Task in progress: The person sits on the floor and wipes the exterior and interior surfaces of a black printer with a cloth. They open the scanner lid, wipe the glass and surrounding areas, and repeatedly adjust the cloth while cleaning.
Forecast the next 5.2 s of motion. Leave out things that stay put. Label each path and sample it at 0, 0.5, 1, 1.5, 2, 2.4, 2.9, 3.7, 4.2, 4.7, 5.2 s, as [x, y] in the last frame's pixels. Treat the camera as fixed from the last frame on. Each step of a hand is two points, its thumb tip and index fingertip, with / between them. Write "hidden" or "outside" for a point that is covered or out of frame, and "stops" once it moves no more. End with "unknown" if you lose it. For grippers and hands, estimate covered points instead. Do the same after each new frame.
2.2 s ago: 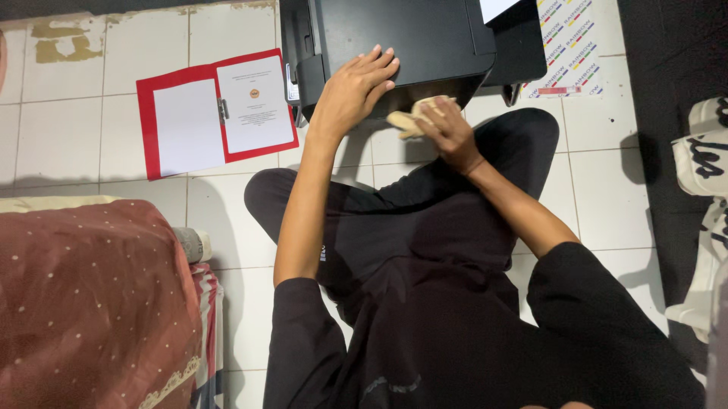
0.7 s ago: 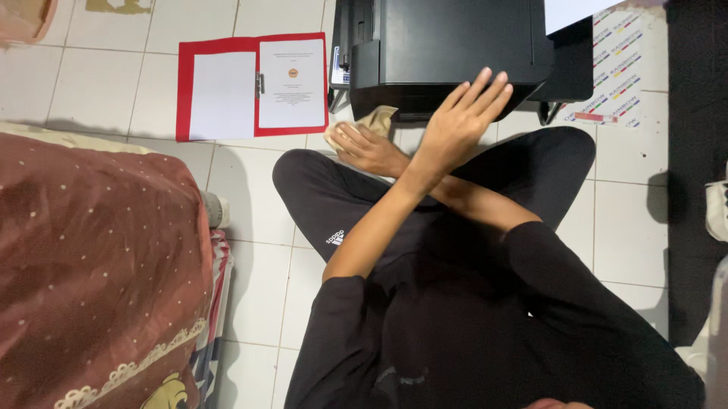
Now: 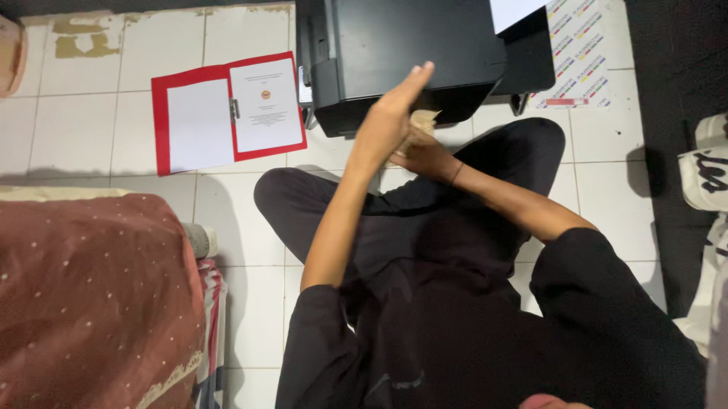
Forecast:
beige cleaning cloth: [420, 123] [408, 103] [452, 99] [479, 113] [421, 126] [429, 117] [403, 58] [352, 63] [438, 53] [394, 32] [405, 50]
left hand: [401, 105]/[426, 68] [392, 30]/[402, 7] [406, 52]/[409, 36] [426, 102]/[421, 57] [426, 99]/[421, 53] [375, 69]/[376, 44] [350, 78]/[353, 63] [343, 59]/[345, 24] [339, 56]/[341, 29] [338, 56]/[333, 26] [339, 56]/[347, 33]
right hand: [386, 154]/[381, 139] [369, 117]/[375, 115] [442, 103]/[460, 99] [483, 110]/[487, 102] [421, 126]/[437, 116] [434, 116]/[453, 99] [380, 62]/[387, 49] [350, 84]/[347, 51] [432, 75]/[430, 55] [382, 58]/[370, 32] [373, 77]/[375, 57]

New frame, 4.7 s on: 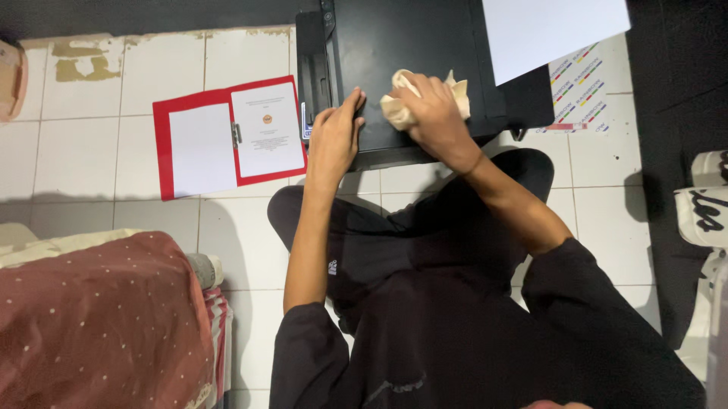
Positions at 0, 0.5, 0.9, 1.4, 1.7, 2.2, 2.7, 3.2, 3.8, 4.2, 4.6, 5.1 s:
beige cleaning cloth: [419, 100] [429, 121] [421, 145] [476, 149] [508, 148] [604, 132] [564, 152] [582, 149] stops
black printer with scanner lid: [407, 70] [407, 70] [407, 70] [407, 70] [407, 70] [407, 70] [407, 70] [417, 84] [418, 82] [416, 81] [422, 87] [423, 89]
left hand: [361, 117]/[357, 89] [361, 118]/[371, 96] [362, 117]/[372, 97] [363, 116]/[374, 96] [364, 116]/[375, 97] [495, 121]/[506, 95] [508, 104]/[519, 80] [397, 19]/outside [395, 10]/outside [396, 8]/outside [391, 13]/outside [383, 15]/outside
right hand: [404, 118]/[393, 95] [395, 138]/[399, 122] [394, 166]/[396, 160] [451, 164]/[449, 160] [484, 152]/[485, 147] [585, 128]/[597, 123] [558, 131]/[568, 121] [492, 164]/[514, 147] [481, 141]/[494, 130] [486, 142]/[501, 135] [502, 136]/[508, 124] [501, 149]/[520, 150]

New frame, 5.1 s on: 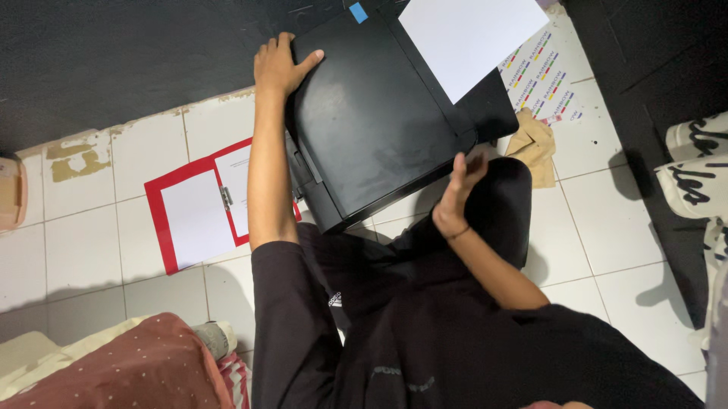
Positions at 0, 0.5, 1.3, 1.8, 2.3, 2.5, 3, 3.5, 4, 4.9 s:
black printer with scanner lid: [378, 114] [371, 113] [380, 123] [383, 112] [387, 114] [388, 114] [388, 115] [389, 102] [385, 91] [383, 94]
left hand: [321, 57]/[290, 38] [308, 55]/[280, 47] [302, 89]/[274, 95] [307, 101]/[277, 114] [309, 108]/[281, 112] [302, 99]/[294, 91] [298, 115]/[303, 105] [303, 129]/[297, 115] [302, 128]/[290, 114] [301, 139]/[291, 116]
right hand: [463, 157]/[483, 151] [455, 170]/[426, 183] [486, 131]/[443, 155] [491, 91]/[459, 107] [499, 86]/[476, 87] [475, 84]/[492, 79] [469, 99]/[482, 82] [463, 67]/[465, 53] [449, 46]/[449, 35] [460, 74]/[460, 51]

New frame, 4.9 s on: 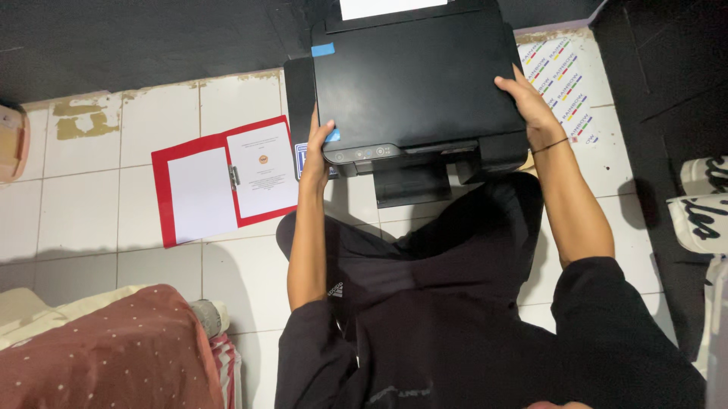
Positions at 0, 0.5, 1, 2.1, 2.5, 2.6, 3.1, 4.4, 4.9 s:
left hand: [332, 124]/[321, 100] [324, 127]/[313, 105] [325, 126]/[313, 104] [327, 121]/[318, 99] [327, 115]/[318, 94] [327, 115]/[318, 94] [327, 122]/[308, 100] [343, 145]/[311, 107] [288, 26]/[286, 11]
right hand: [497, 80]/[498, 58] [491, 77]/[491, 57] [491, 77]/[492, 54] [492, 77]/[490, 55] [491, 74]/[491, 54] [491, 74]/[491, 54] [485, 80]/[504, 44] unknown

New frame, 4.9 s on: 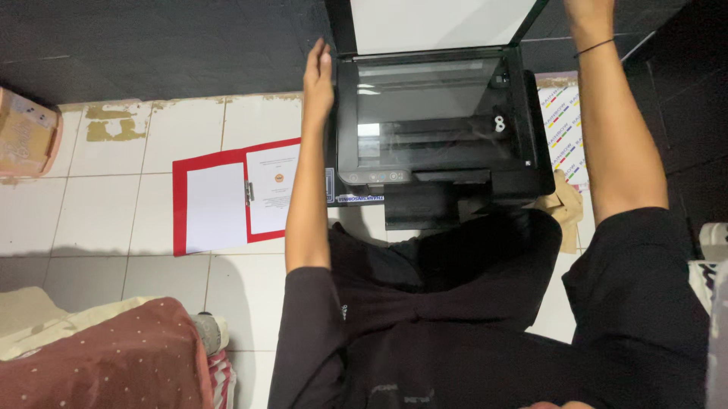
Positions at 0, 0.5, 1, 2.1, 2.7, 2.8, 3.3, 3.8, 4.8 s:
beige cleaning cloth: [564, 204] [564, 204] [564, 204] [599, 229] [623, 202] [648, 192] [666, 205] [551, 201] [638, 150]
left hand: [324, 55]/[324, 40] [330, 42]/[337, 41] [331, 46]/[331, 36] [610, 202]/[620, 194] [594, 215]/[613, 200] [600, 216]/[619, 195] [591, 229]/[582, 150] [521, 179]/[525, 147] [575, 85]/[596, 91]

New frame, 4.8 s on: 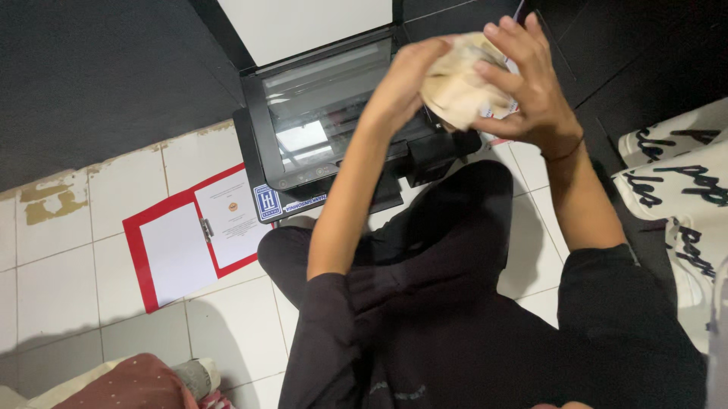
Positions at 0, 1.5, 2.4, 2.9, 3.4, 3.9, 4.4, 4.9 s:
beige cleaning cloth: [464, 82] [410, 20] [411, 20] [414, 22] [414, 21] [427, 47] [411, 9] [420, 25]
left hand: [442, 44]/[465, 45] [461, 144]/[456, 119] [466, 148]/[458, 122] [458, 141]/[456, 123] [465, 141]/[456, 122] [470, 144]/[458, 121] [467, 143]/[457, 121] [475, 143]/[459, 122]
right hand: [463, 119]/[475, 68] [417, 31]/[406, 23] [423, 31]/[412, 20] [415, 24]/[411, 20] [420, 27]/[415, 24] [436, 48]/[422, 46] [419, 23]/[413, 19] [434, 36]/[420, 34]

